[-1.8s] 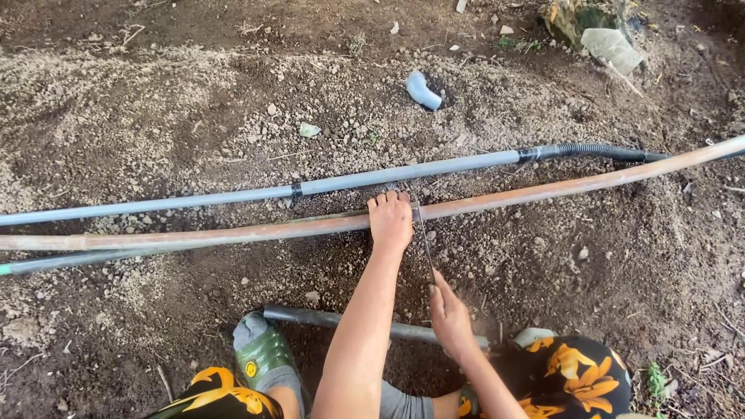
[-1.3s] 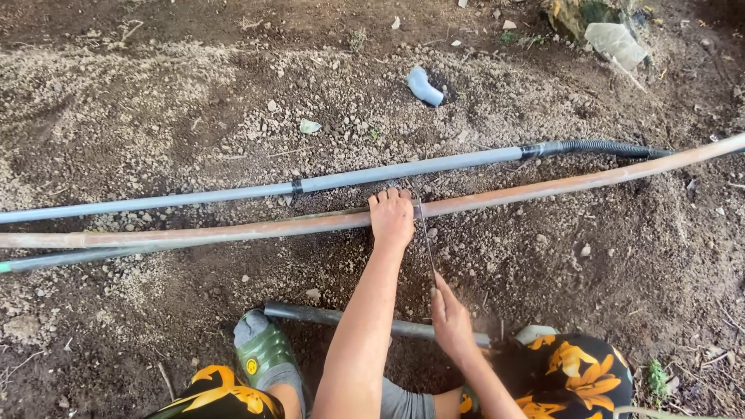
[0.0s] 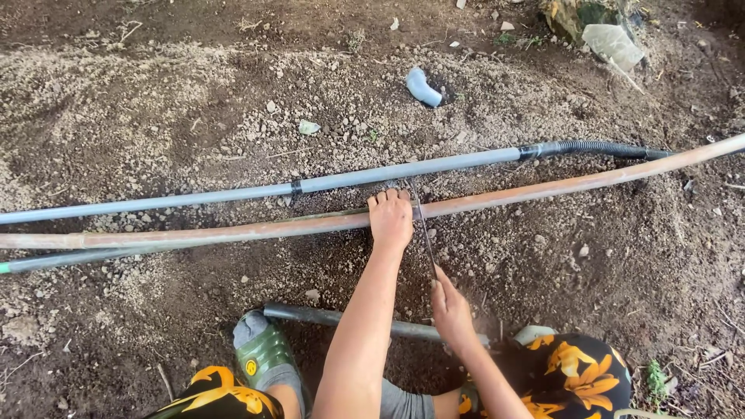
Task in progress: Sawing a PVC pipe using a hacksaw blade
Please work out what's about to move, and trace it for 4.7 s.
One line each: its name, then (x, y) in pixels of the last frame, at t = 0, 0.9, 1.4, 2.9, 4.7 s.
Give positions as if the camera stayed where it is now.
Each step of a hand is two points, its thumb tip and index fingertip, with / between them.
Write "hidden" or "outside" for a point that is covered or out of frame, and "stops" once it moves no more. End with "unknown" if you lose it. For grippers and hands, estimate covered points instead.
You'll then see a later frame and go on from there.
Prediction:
metal hacksaw blade: (432, 262) (431, 256) (431, 257) (429, 312) (429, 312)

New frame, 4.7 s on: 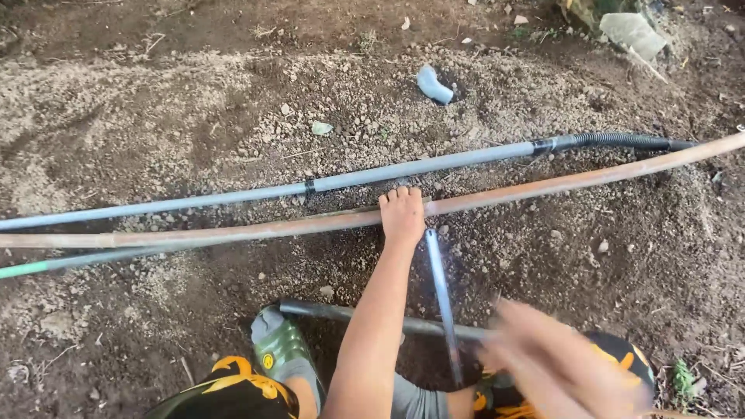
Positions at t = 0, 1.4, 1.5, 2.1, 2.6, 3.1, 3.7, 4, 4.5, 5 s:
metal hacksaw blade: (446, 310) (453, 259) (457, 257) (443, 260) (451, 262) (448, 265) (443, 248) (448, 257) (444, 249) (443, 249)
right hand: (470, 334)/(466, 293) (458, 283)/(455, 266) (458, 279)/(457, 257) (449, 282)/(448, 253) (451, 283)/(452, 259) (450, 283)/(452, 260) (448, 266)/(443, 249) (451, 272)/(446, 255) (444, 265)/(443, 246) (444, 263)/(443, 243)

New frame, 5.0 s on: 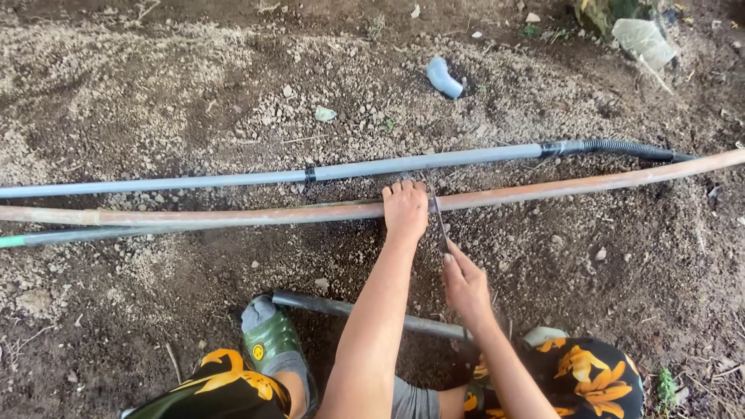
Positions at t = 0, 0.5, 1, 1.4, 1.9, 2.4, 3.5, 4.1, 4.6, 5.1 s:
right hand: (447, 261)/(447, 241) (449, 263)/(445, 247) (450, 266)/(445, 249) (448, 263)/(443, 246) (448, 270)/(448, 250) (451, 278)/(447, 262) (450, 270)/(447, 254) (445, 265)/(442, 248) (444, 262)/(441, 244) (449, 270)/(444, 252)

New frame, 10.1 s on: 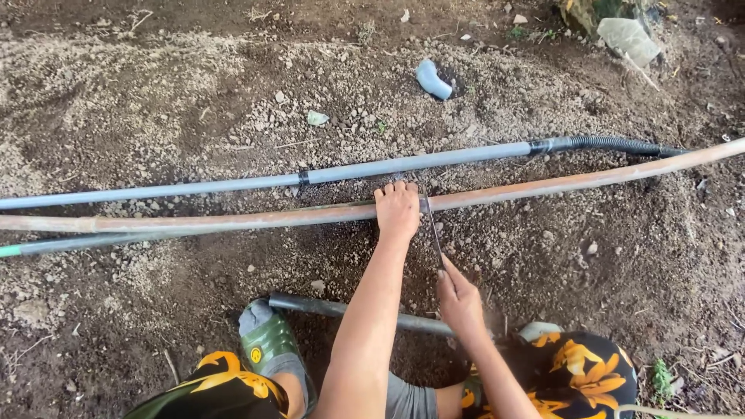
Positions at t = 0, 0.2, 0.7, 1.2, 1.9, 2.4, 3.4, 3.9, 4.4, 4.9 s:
metal hacksaw blade: (440, 258) (439, 245) (439, 245) (438, 244) (439, 244) (438, 249) (439, 251) (440, 258) stops
right hand: (437, 277)/(435, 258) (437, 262)/(435, 244) (437, 262)/(434, 245) (437, 259)/(434, 242) (439, 262)/(436, 245) (441, 267)/(436, 251) (436, 267)/(433, 251) (440, 273)/(439, 254) stops

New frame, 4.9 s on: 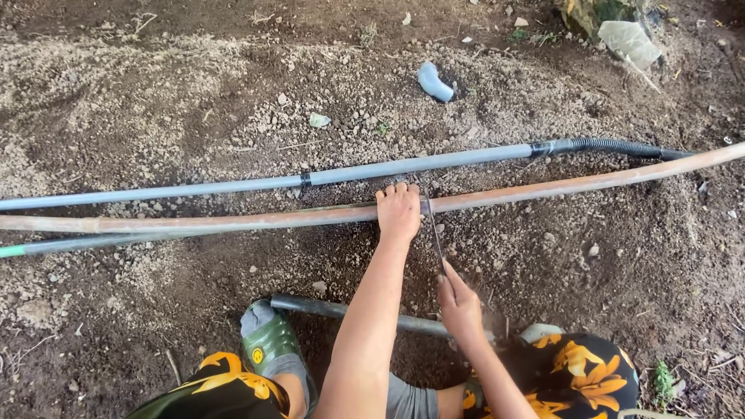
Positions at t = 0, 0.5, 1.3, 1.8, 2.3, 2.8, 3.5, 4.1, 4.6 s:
metal hacksaw blade: (442, 264) (442, 265) (439, 249) (439, 250) (440, 260) (440, 253) (441, 251) (438, 264) (440, 259)

